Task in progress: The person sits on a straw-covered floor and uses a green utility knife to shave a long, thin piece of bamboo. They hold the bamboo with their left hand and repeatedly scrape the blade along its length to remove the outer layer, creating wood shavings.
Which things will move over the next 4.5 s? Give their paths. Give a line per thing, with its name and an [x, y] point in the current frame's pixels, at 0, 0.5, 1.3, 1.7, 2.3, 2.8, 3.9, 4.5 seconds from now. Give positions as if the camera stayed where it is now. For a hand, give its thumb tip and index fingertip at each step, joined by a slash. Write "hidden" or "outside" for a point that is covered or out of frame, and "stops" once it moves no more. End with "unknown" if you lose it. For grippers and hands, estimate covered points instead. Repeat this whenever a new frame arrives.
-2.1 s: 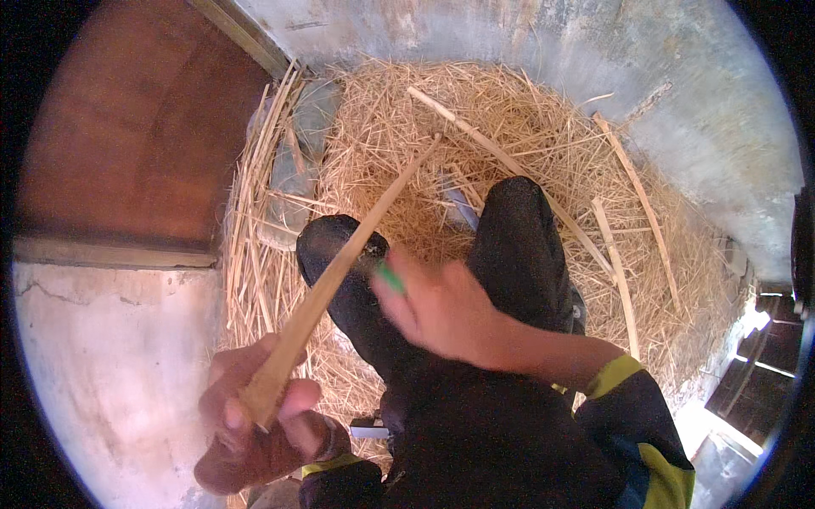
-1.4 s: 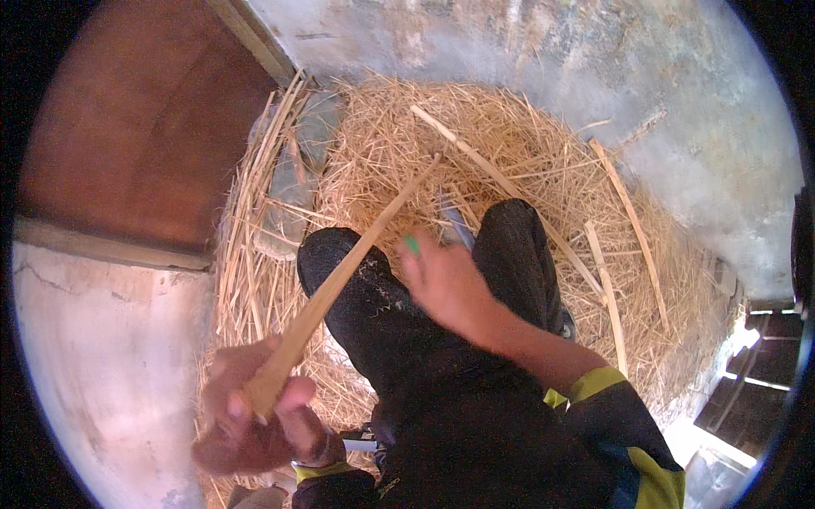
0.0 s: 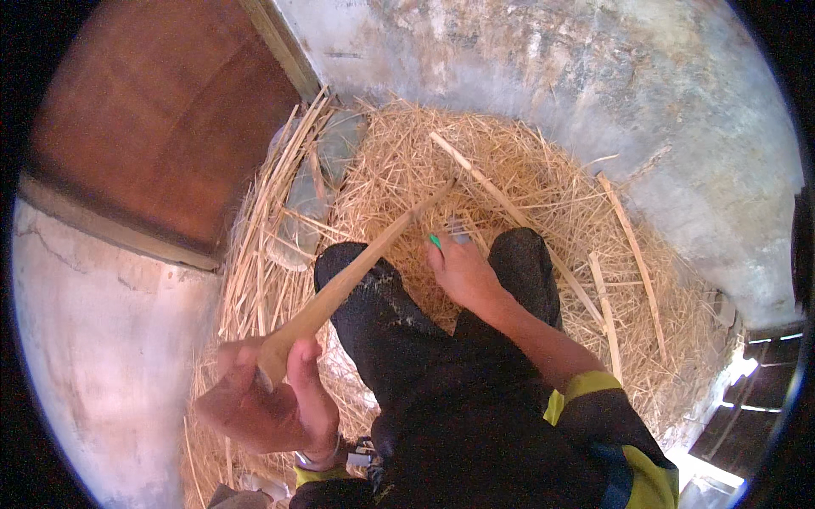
long thin bamboo strip: [354, 272] [337, 272] [365, 283] [365, 284] [364, 281] [339, 279] [367, 252] [374, 216]
green utility knife: [434, 239] [433, 247] [419, 282] [406, 285] [428, 263] [390, 279] [425, 259] [421, 240]
left hand: [285, 339]/[239, 363] [278, 346]/[216, 349] [287, 376]/[274, 359] [291, 384]/[285, 383] [286, 367]/[245, 357] [272, 355]/[221, 346] [267, 346]/[232, 331] [304, 350]/[237, 301]
right hand: [424, 250]/[434, 249] [427, 262]/[435, 256] [410, 307]/[426, 301] [410, 298]/[425, 292] [421, 278]/[431, 271] [399, 286]/[414, 276] [425, 267]/[437, 263] [409, 250]/[423, 243]

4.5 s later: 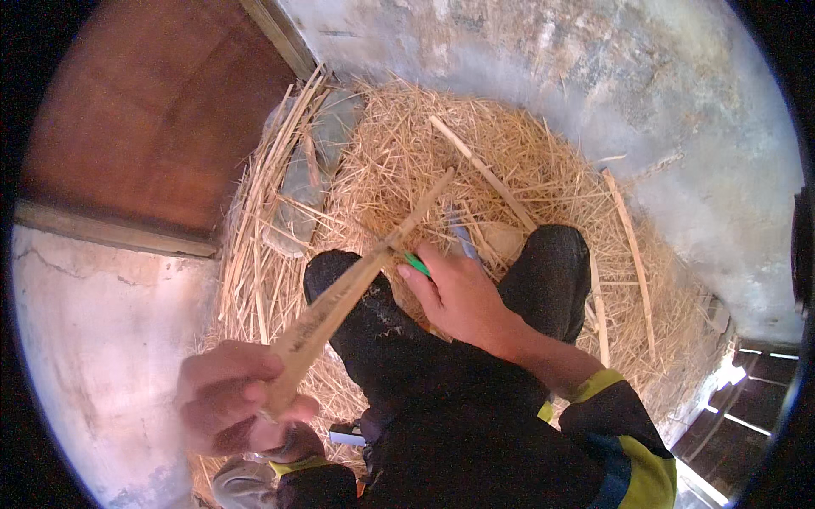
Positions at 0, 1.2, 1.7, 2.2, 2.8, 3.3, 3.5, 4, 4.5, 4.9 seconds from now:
long thin bamboo strip: [357, 280] [360, 293] [378, 300] [410, 316] [400, 307] [382, 306] [378, 310] [366, 304] [359, 306] [381, 326]
green utility knife: [413, 261] [416, 283] [435, 255] [416, 269] [463, 226] [443, 248] [424, 258] [425, 250] [432, 243] [400, 335]
left hand: [298, 411]/[234, 386] [317, 430]/[245, 409] [318, 449]/[257, 415] [354, 452]/[289, 431] [333, 439]/[265, 413] [310, 436]/[256, 417] [285, 426]/[255, 417] [260, 395]/[259, 413] [251, 385]/[246, 402] [329, 448]/[267, 417]
right hand: [400, 273]/[415, 263] [424, 283]/[434, 276] [435, 265]/[445, 258] [423, 272]/[433, 261] [458, 236]/[469, 230] [435, 263]/[443, 255] [431, 272]/[440, 263] [426, 265]/[430, 252] [426, 259]/[431, 250] [413, 328]/[426, 320]

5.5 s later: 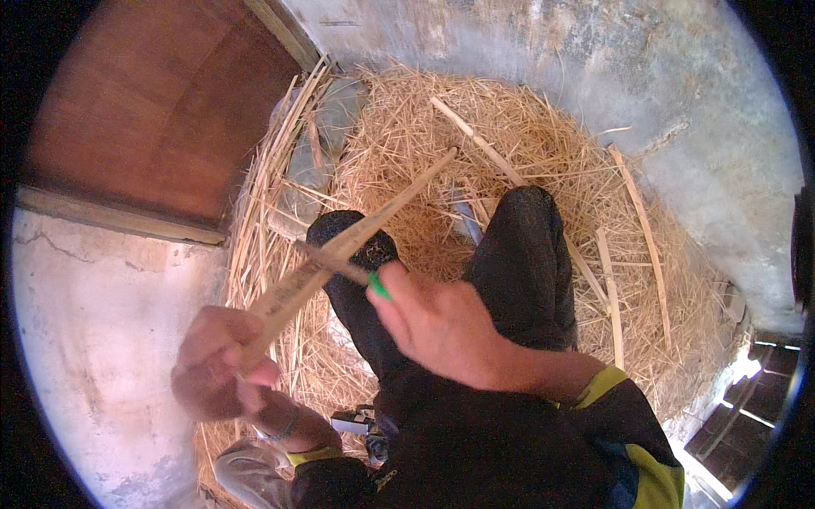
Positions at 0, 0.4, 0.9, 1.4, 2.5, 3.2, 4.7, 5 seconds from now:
long thin bamboo strip: [341, 249] [353, 261] [360, 249] [359, 253] [364, 240] [355, 252] [342, 242] [350, 241]
green utility knife: [374, 281] [376, 284] [439, 222] [393, 259] [469, 198] [405, 245] [425, 211] [426, 200]
left hand: [289, 391]/[222, 357] [311, 394]/[241, 360] [307, 373]/[230, 342] [301, 403]/[234, 364] [279, 366]/[217, 337] [301, 387]/[236, 369] [246, 358]/[202, 334] [251, 360]/[200, 334]
right hand: [381, 303]/[397, 292] [394, 283]/[411, 274] [424, 236]/[436, 228] [403, 263]/[416, 255] [454, 212]/[463, 207] [408, 260]/[424, 252] [416, 231]/[428, 225] [440, 220]/[449, 215]

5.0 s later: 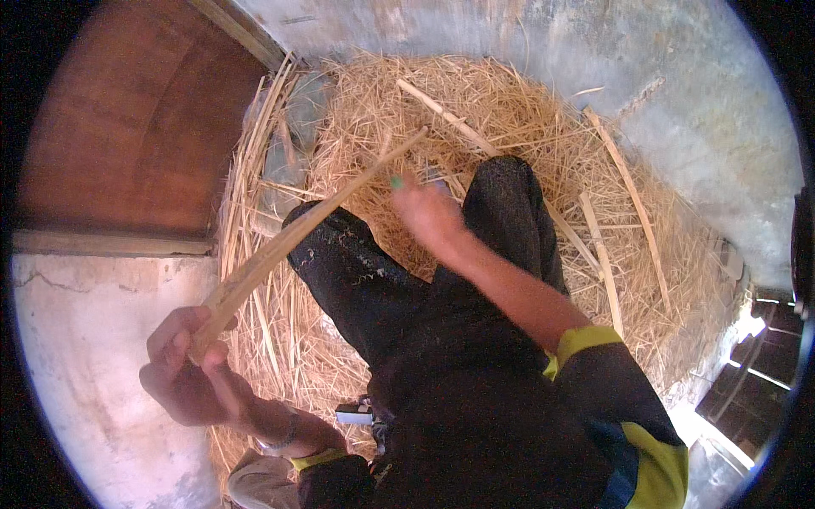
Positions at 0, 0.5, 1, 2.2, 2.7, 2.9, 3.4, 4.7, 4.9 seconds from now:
long thin bamboo strip: [298, 230] [348, 248] [354, 263] [321, 238] [306, 235] [316, 239] [307, 234] [299, 239] [303, 231]
green utility knife: [395, 183] [384, 264] [400, 243] [409, 196] [403, 198] [362, 240] [381, 196] [348, 245] [382, 213]
left hand: [215, 354]/[171, 335] [296, 417]/[257, 400] [321, 411]/[298, 410] [246, 378]/[192, 356] [229, 374]/[178, 354] [242, 381]/[192, 359] [228, 378]/[179, 357] [200, 348]/[191, 357] [192, 341]/[187, 352]
right hand: [410, 201]/[420, 196] [381, 282]/[396, 275] [399, 254]/[413, 246] [403, 209]/[416, 201] [398, 208]/[415, 206] [378, 239]/[392, 230] [387, 211]/[398, 201] [351, 248]/[367, 237] [371, 230]/[385, 223]

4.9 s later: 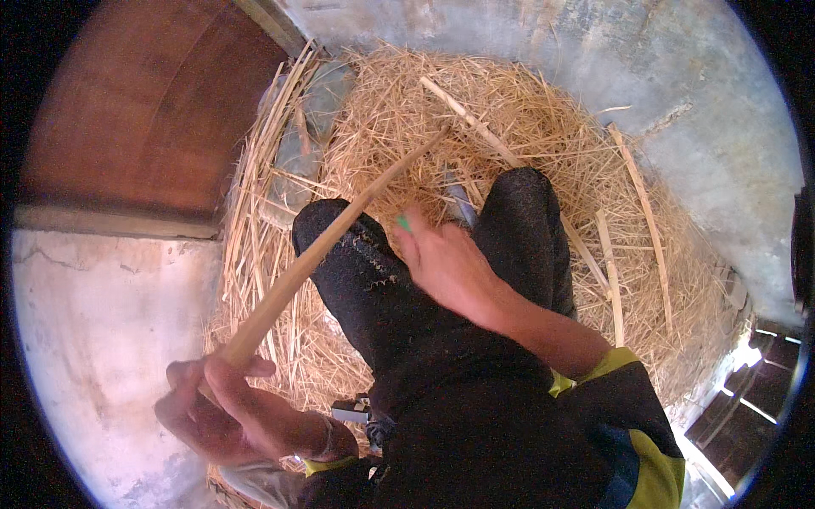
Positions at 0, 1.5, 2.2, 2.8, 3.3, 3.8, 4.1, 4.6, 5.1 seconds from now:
long thin bamboo strip: [322, 246] [315, 236] [318, 257] [318, 286] [321, 291] [306, 280] [311, 283] [309, 296] [348, 287]
green utility knife: [402, 221] [433, 185] [373, 286] [387, 280] [355, 337] [369, 295] [354, 330] [372, 347] [468, 230]
left hand: [198, 364]/[192, 372] [194, 358]/[178, 347] [207, 365]/[205, 372] [266, 422]/[194, 380] [272, 437]/[194, 378] [257, 436]/[182, 368] [273, 439]/[224, 383] [286, 445]/[216, 366] [341, 453]/[244, 404]
right hand: [390, 239]/[405, 232] [425, 196]/[432, 191] [370, 301]/[391, 287] [387, 311]/[406, 294] [365, 345]/[378, 325] [370, 328]/[382, 307] [368, 345]/[381, 329] [366, 372]/[382, 345] [460, 231]/[468, 226]

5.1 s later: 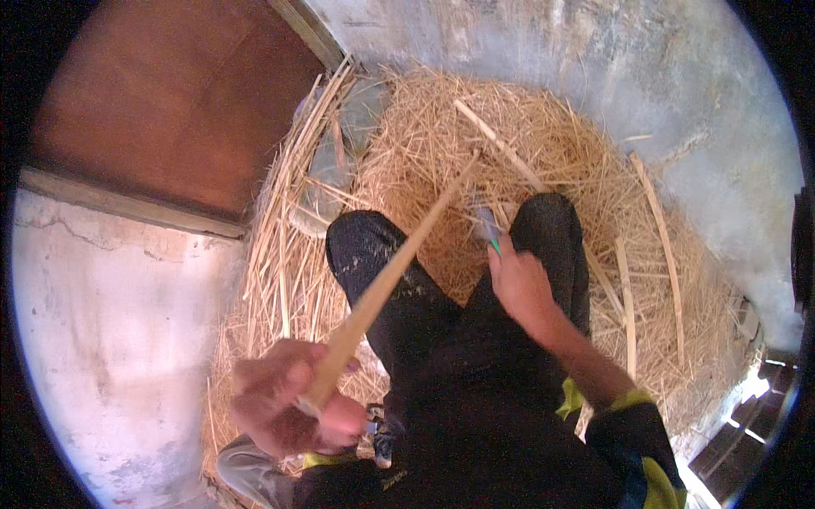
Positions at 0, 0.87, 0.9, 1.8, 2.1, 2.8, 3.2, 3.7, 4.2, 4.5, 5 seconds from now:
long thin bamboo strip: [390, 276] [346, 254] [344, 254] [376, 274] [395, 276] [409, 256] [395, 245] [405, 261] [406, 261] [406, 264] [399, 260]
green utility knife: [494, 244] [497, 266] [499, 274] [396, 330] [468, 244] [475, 249] [405, 325] [464, 288] [432, 306] [429, 300] [446, 268]
left hand: [363, 431]/[277, 375] [266, 341]/[217, 329] [265, 340]/[216, 329] [357, 400]/[254, 358] [358, 435]/[270, 383] [339, 409]/[250, 359] [330, 417]/[231, 361] [367, 457]/[282, 397] [357, 419]/[278, 376] [379, 423]/[274, 387] [359, 413]/[263, 375]
right hand: [486, 244]/[494, 240] [489, 278]/[496, 271] [495, 277]/[501, 271] [408, 377]/[443, 351] [472, 277]/[492, 268] [478, 280]/[497, 280] [430, 352]/[462, 332] [463, 329]/[489, 311] [445, 337]/[473, 327] [444, 329]/[472, 319] [450, 298]/[472, 296]

